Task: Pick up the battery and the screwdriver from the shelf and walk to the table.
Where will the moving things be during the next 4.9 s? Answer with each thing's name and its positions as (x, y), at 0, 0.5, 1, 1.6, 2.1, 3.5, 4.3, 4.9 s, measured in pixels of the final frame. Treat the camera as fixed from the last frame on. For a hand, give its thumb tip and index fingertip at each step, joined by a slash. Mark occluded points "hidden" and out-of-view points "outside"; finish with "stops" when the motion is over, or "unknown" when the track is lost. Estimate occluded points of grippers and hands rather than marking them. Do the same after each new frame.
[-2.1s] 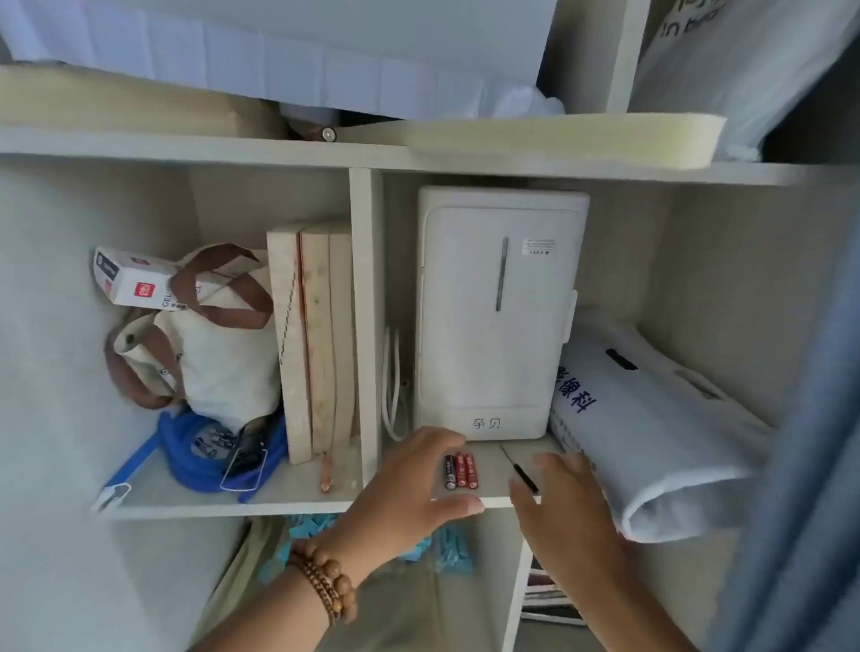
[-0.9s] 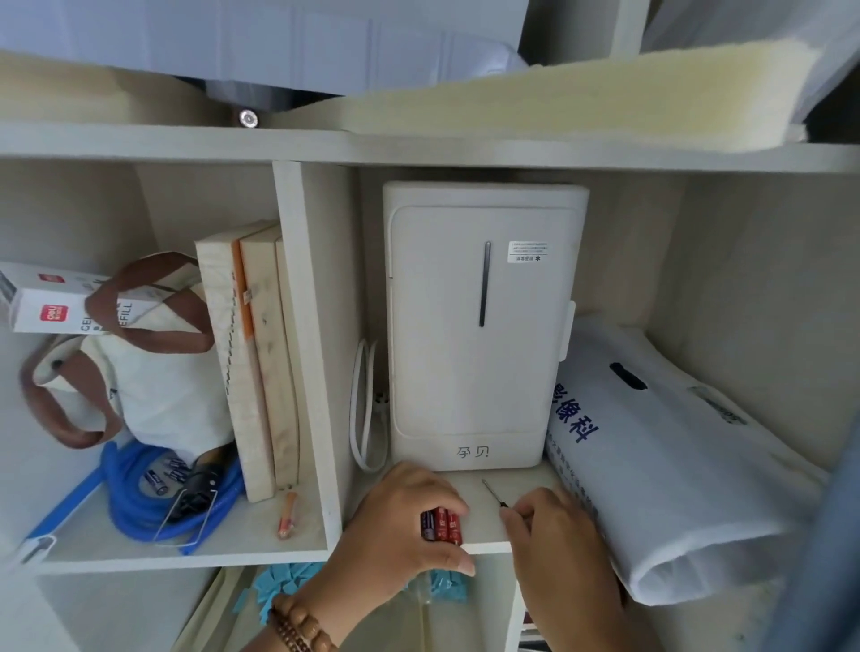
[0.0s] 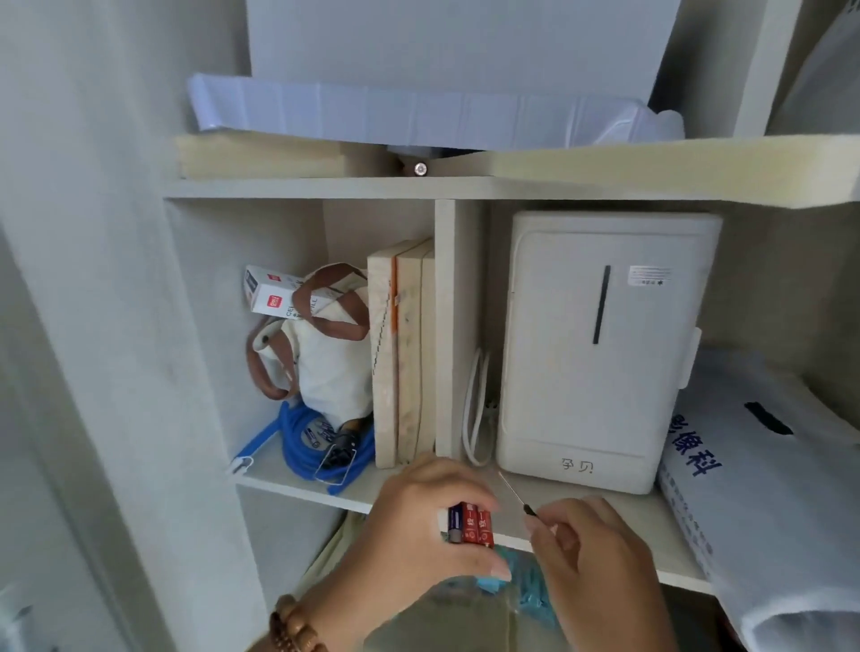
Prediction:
bunch of red and blue batteries: (469, 524) outside outside outside outside outside outside outside
small black screwdriver: (527, 508) (203, 573) outside outside outside outside outside outside
left hand: (515, 575)/(499, 506) outside/(133, 606) outside outside outside outside outside outside
right hand: (524, 529)/(525, 536) (208, 604)/(214, 610) outside outside outside outside outside outside

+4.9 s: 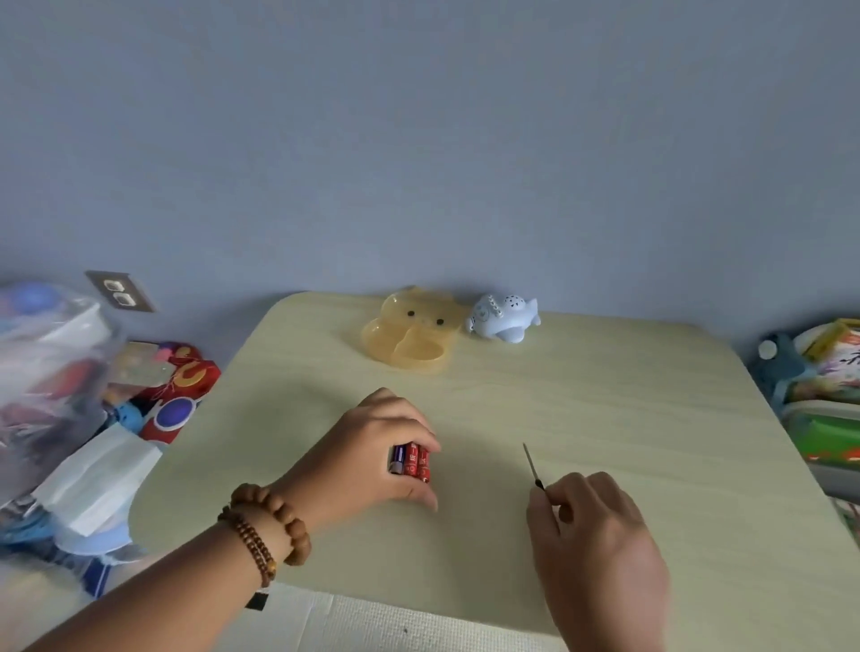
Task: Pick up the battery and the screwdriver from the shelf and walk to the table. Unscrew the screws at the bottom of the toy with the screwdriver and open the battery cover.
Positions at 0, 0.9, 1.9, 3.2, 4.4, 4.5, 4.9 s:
small black screwdriver: (539, 483) (525, 446) (527, 480) (527, 499) (527, 499) (527, 499) (542, 476)
light blue toy airplane: (503, 317) (503, 317) (503, 317) (516, 335) (497, 448) (497, 448) (489, 458)
left hand: (441, 510)/(435, 455) (444, 492)/(440, 452) (442, 512)/(445, 459) (442, 506)/(442, 387) (506, 523)/(513, 408) (508, 525)/(508, 412) (506, 527)/(503, 426)
right hand: (535, 504)/(548, 523) (523, 464)/(535, 469) (510, 467)/(532, 455) (494, 378)/(516, 304) (522, 417)/(535, 479) (552, 409)/(551, 460) (540, 488)/(551, 491)

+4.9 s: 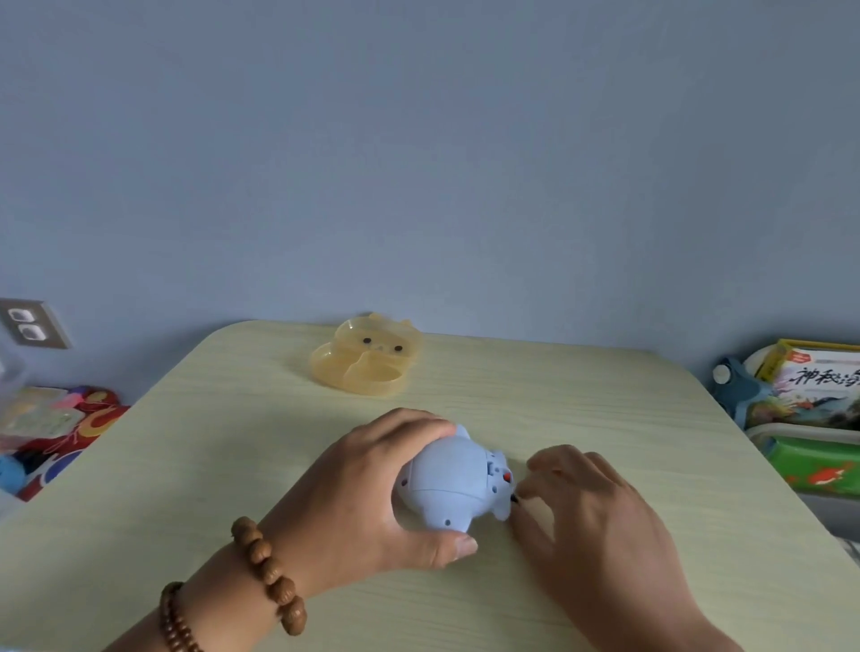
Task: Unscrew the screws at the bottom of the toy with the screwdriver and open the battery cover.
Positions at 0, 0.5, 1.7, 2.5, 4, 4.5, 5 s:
small black screwdriver: (515, 499) (579, 461) (554, 474) (522, 472) (511, 486) stops
light blue toy airplane: (454, 480) (462, 497) (465, 500) (464, 500) stops
light blue battery cover: (450, 468) (457, 485) (461, 488) stops
left hand: (477, 557)/(468, 434) (476, 579)/(473, 446) (485, 586)/(478, 448) (482, 590)/(480, 448) (480, 601)/(481, 456) stops
right hand: (514, 513)/(527, 520) (593, 458)/(580, 465) (567, 470)/(554, 484) (497, 448)/(540, 449) (496, 463)/(532, 458) (495, 460)/(547, 457) (496, 458)/(544, 454)

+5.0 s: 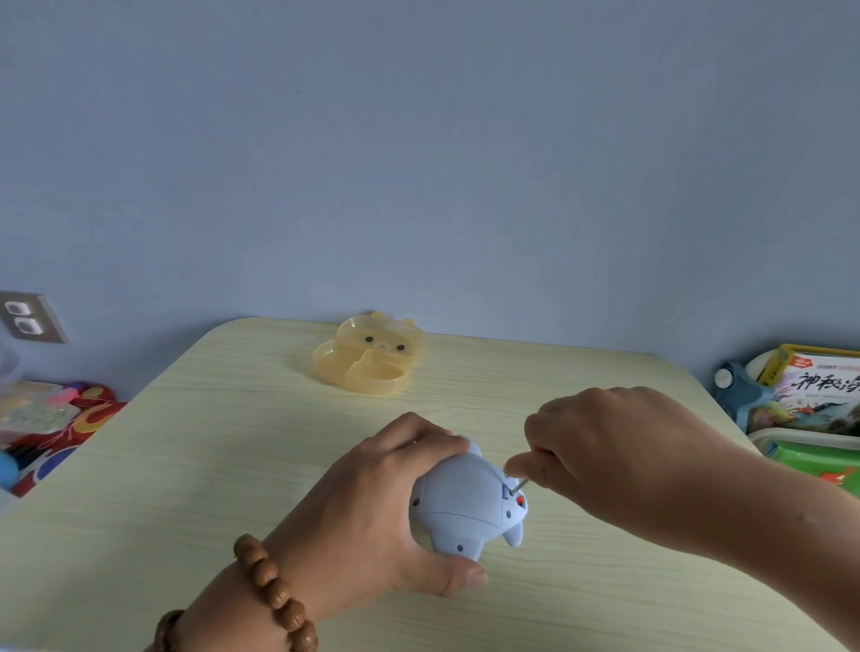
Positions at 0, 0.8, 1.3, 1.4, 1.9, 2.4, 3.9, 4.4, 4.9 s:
small black screwdriver: (523, 483) (549, 478) (528, 494) (540, 487) (586, 482) (600, 524) hidden hidden hidden
light blue toy airplane: (466, 503) (468, 503) (470, 504) (469, 504) (464, 502) (464, 505) hidden (517, 488) (503, 510)
light blue battery cover: (464, 491) (464, 494) (471, 494) (468, 495) (461, 493) (461, 496) hidden hidden (494, 507)
left hand: (485, 600)/(486, 451) (489, 601)/(482, 449) (492, 604)/(487, 453) (487, 605)/(485, 455) (482, 603)/(482, 456) (488, 597)/(481, 450) (533, 475)/(506, 447) (512, 471)/(493, 467) (522, 540)/(493, 469)
right hand: (504, 456)/(552, 453) (525, 480)/(538, 467) (515, 466)/(569, 483) (536, 453)/(591, 475) (583, 487)/(593, 506) (506, 539)/(521, 452) (508, 538)/(508, 520) (493, 547)/(475, 488) (491, 554)/(482, 479)

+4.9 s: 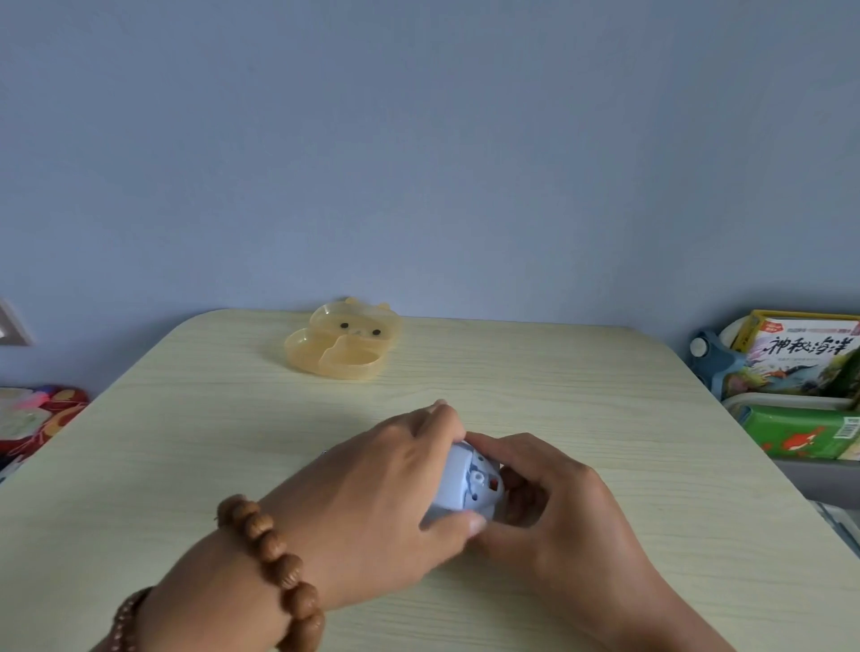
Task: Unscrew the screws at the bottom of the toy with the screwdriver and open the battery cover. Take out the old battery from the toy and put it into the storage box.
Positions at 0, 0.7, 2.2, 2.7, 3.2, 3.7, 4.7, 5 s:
light blue toy airplane: (472, 485) (432, 478) (427, 491) (425, 492) (439, 501) (444, 505) (457, 497) (434, 491)
light blue battery cover: (451, 480) (242, 428) hidden hidden (227, 461) stops
yellow bear-shaped storage box: (343, 340) (343, 340) (424, 376) (432, 382) (417, 386) stops
orange Huatai battery: hidden (429, 456) (429, 456) (429, 456) hidden hidden (449, 457) (431, 424)
left hand: (489, 513)/(461, 445) (295, 417)/(204, 431) (438, 422)/(445, 420) (426, 422)/(457, 419) (455, 455)/(447, 440) (466, 452)/(456, 433) (465, 475)/(464, 455) (449, 390)/(455, 377)
right hand: (461, 529)/(450, 455) (449, 536)/(452, 450) (450, 544)/(450, 449) (446, 547)/(446, 451) (448, 554)/(443, 457) (449, 550)/(438, 458) (446, 548)/(442, 455) (442, 553)/(445, 457)

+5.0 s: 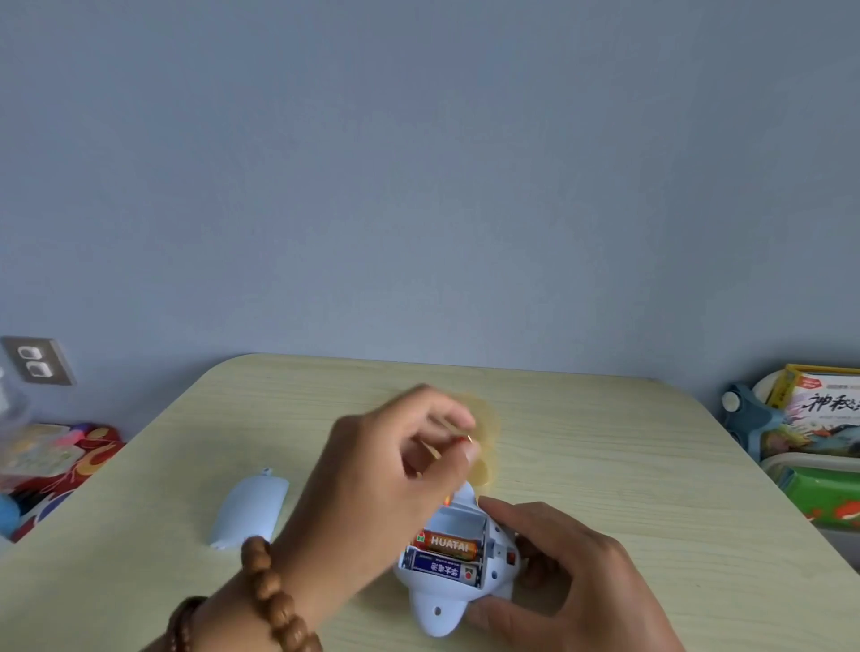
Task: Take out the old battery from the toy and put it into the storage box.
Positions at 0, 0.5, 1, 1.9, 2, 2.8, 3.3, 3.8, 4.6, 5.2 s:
orange Huatai battery: (453, 484) (390, 428) (390, 452) stops
orange Huatai battery: (447, 544) (447, 544) (447, 544) (447, 544) (447, 544) (437, 546) (432, 547) (485, 430) (408, 454) (402, 462)
left hand: (471, 449)/(476, 436) (404, 453)/(409, 395) (397, 472)/(411, 441) (412, 603)/(448, 485) (421, 615)/(456, 496) (432, 633)/(460, 512) (430, 630)/(459, 516) (423, 620)/(459, 510) (432, 620)/(457, 496) (434, 613)/(469, 499)
right hand: (463, 626)/(466, 519) (462, 621)/(460, 521) (463, 623)/(464, 516) (483, 608)/(472, 505) (476, 569)/(474, 482) (421, 526)/(421, 449) (418, 559)/(418, 548) (479, 458)/(476, 415) (394, 469)/(405, 421) outside/(459, 521)

